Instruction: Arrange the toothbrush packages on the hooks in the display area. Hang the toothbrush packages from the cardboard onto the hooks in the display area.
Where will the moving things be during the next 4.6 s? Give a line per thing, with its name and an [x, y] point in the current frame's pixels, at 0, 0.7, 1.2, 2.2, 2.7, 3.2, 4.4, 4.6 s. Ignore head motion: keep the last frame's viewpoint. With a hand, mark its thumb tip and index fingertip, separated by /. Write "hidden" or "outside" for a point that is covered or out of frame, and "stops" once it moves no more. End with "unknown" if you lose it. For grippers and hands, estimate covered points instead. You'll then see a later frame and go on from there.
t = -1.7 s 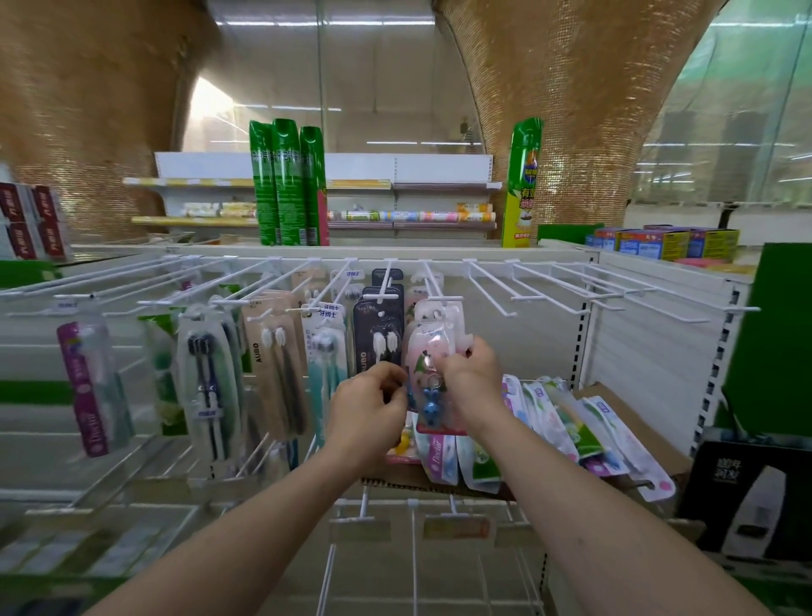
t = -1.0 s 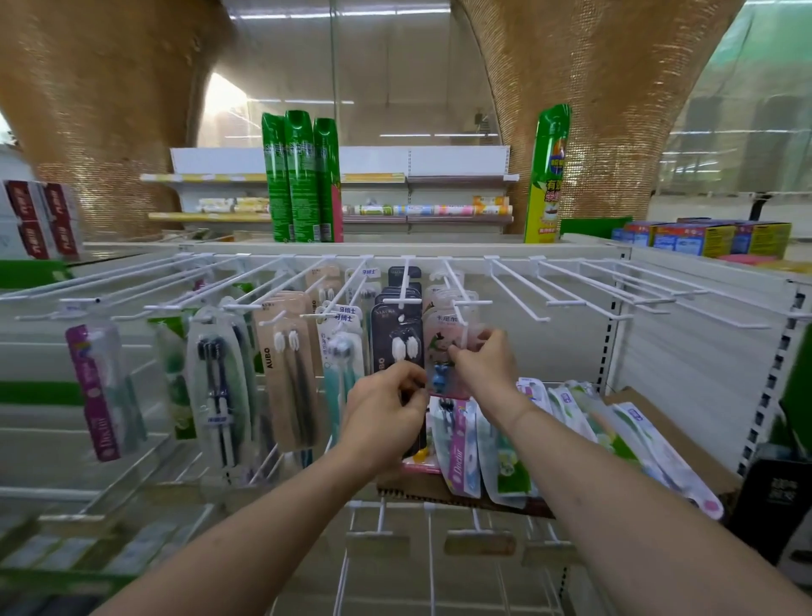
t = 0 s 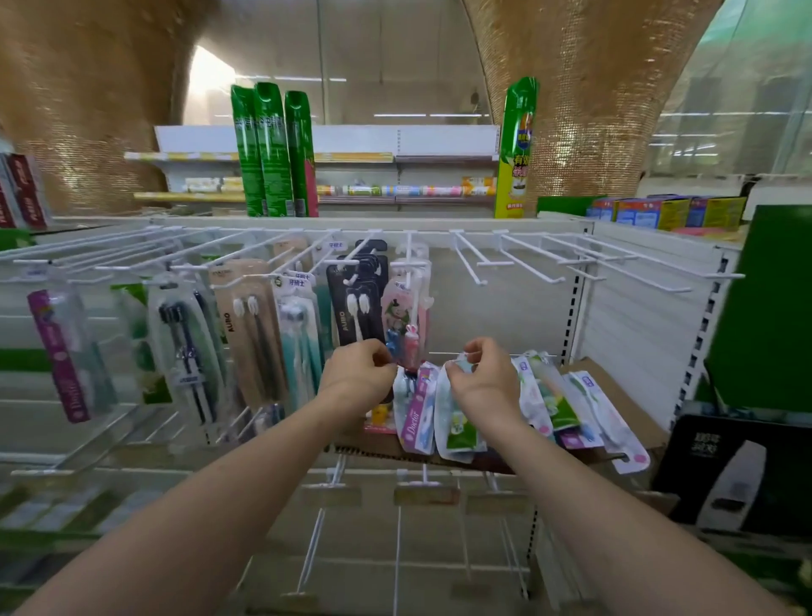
green pack with teal toothbrush: [457, 425] [457, 425] [463, 406] [481, 366] [465, 368] [310, 409] [13, 395] [17, 386]
white toothbrush pack with pink dot: hidden [524, 386] [539, 385] [555, 329] [557, 346] [408, 416] [133, 424] [126, 412]
left hand: [392, 357]/[392, 358] [498, 393]/[489, 402] [493, 403]/[453, 391] [460, 360]/[454, 359] [487, 382]/[463, 378] [353, 411]/[348, 393] [70, 348]/[93, 359] [72, 340]/[89, 351]
right hand: [447, 359]/[465, 349] [516, 388]/[534, 385] [545, 385]/[552, 377] [558, 338]/[592, 327] [567, 334]/[589, 340] [412, 359]/[428, 384] [104, 338]/[128, 365] [97, 336]/[114, 360]

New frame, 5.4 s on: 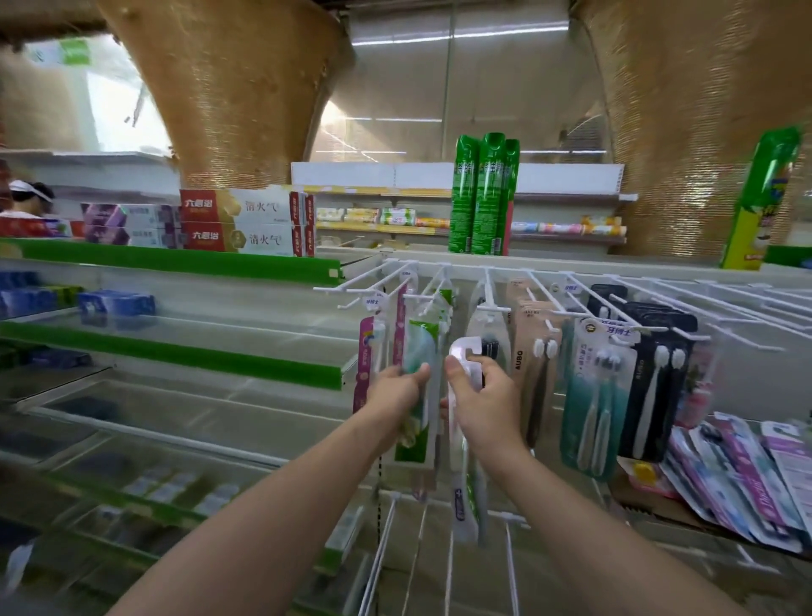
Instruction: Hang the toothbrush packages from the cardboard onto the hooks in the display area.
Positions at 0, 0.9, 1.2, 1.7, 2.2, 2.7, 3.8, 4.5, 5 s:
green pack with teal toothbrush: [416, 394] [423, 371] stops
white toothbrush pack with pink dot: [466, 438] [371, 444] [326, 388] [347, 364] [356, 348] stops
purple Doctor toothbrush pack: [793, 470] [793, 470] [793, 470] [793, 470] [793, 470] [793, 470] [793, 470] [793, 470] [811, 491]
left hand: [429, 365]/[426, 374] [364, 362]/[371, 349] [294, 341]/[309, 331] [305, 338]/[314, 327] [324, 343]/[327, 337] [335, 386]/[340, 376] [728, 544]/[724, 531] outside/[801, 479] outside/[794, 479]
right hand: [451, 352]/[449, 364] [356, 377]/[357, 369] [308, 350]/[309, 345] [346, 320]/[346, 334] [350, 351]/[354, 359] [348, 393]/[362, 392] [772, 595]/[775, 573] outside outside

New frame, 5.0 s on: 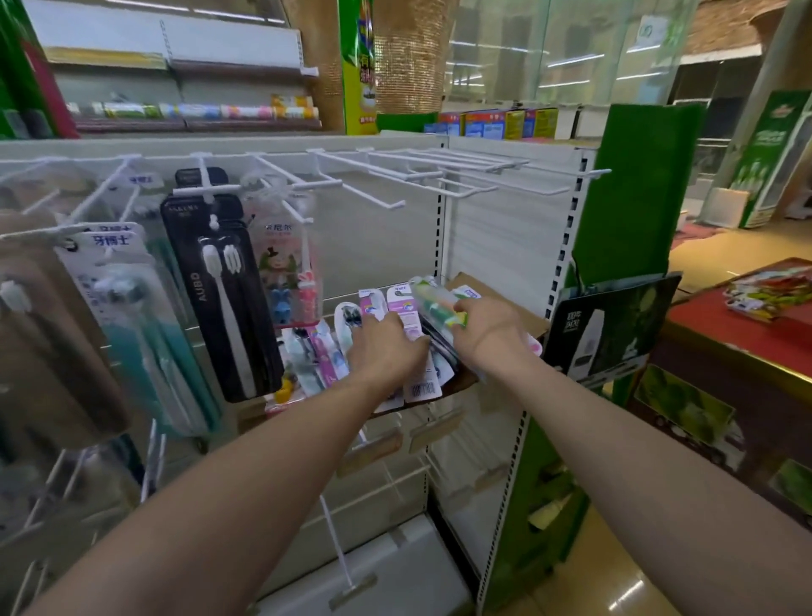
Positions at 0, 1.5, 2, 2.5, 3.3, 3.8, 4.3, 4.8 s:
purple Doctor toothbrush pack: [412, 343] [442, 314] [429, 327] [326, 369] outside outside outside outside
green pack with yellow toothbrush: [441, 311] [469, 280] [467, 301] [389, 333] outside outside outside outside
left hand: [425, 336]/[403, 337] [435, 284]/[443, 288] [448, 317]/[442, 318] [353, 345]/[344, 343] outside outside outside outside
right hand: [458, 323]/[456, 307] [463, 283]/[466, 289] [450, 295]/[454, 306] [367, 316]/[368, 321] outside outside outside outside

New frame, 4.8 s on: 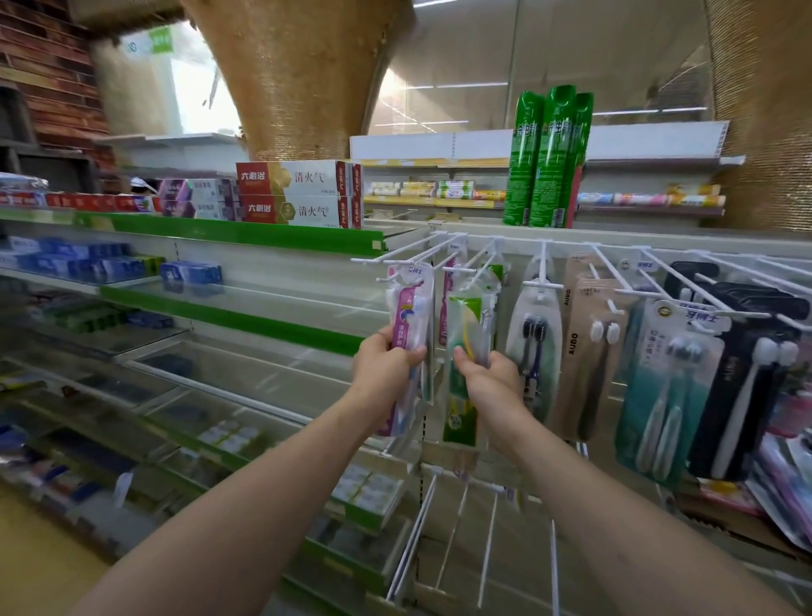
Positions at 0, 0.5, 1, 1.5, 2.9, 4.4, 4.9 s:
purple Doctor toothbrush pack: [405, 349] [410, 341] [401, 344] [414, 334] stops
green pack with yellow toothbrush: [464, 368] [451, 353] [436, 355] [441, 351] [448, 312] stops
left hand: [423, 351]/[419, 331] [426, 346]/[425, 322] [414, 342]/[412, 314] [420, 336]/[398, 334] outside outside outside
right hand: [456, 345]/[458, 359] [457, 345]/[460, 354] [451, 344]/[454, 354] [456, 351]/[467, 360] outside outside outside

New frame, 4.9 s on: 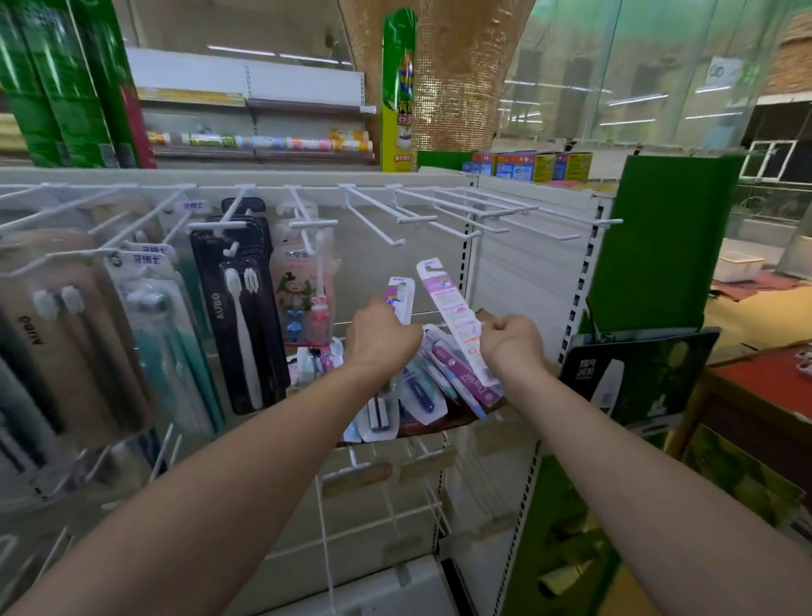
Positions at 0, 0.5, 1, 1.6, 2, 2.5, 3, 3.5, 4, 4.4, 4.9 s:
purple Doctor toothbrush pack: [395, 330] [373, 395] [195, 447] outside outside outside outside outside outside stops
purple Doctor toothbrush pack: [457, 321] [446, 382] [277, 443] outside outside outside outside hidden hidden hidden hidden
left hand: [411, 326]/[395, 321] [396, 385]/[379, 362] [246, 427]/[205, 405] outside outside outside outside outside outside outside outside
right hand: [491, 327]/[483, 338] [433, 378]/[425, 404] [285, 437]/[276, 443] outside outside outside outside outside outside outside outside/[65, 539]

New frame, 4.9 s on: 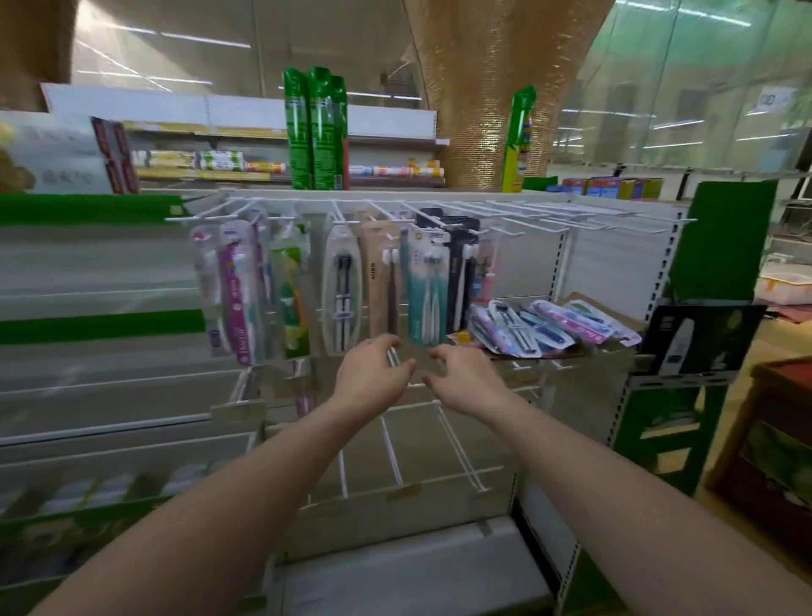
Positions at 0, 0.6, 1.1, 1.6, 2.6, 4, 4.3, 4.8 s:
oval clear pack of black toothbrushes: [513, 328] [513, 328] [513, 328] [519, 326] [525, 325] [541, 312] [517, 300] [412, 296]
purple Doctor toothbrush pack: [571, 321] [571, 321] [571, 321] [571, 321] [558, 309] [541, 323] [524, 318] [442, 325]
left hand: [413, 357]/[399, 338] [539, 362]/[525, 354] [543, 336]/[525, 323] [522, 327]/[507, 325] [538, 330]/[510, 317] [559, 330]/[541, 305] [536, 323]/[517, 292] [431, 323]/[403, 290]
right hand: [423, 374]/[430, 356] [555, 377]/[555, 364] [577, 349]/[579, 349] [548, 326]/[554, 326] [593, 304]/[584, 316] [564, 334]/[557, 330] [550, 332]/[545, 319] [459, 343]/[461, 327]

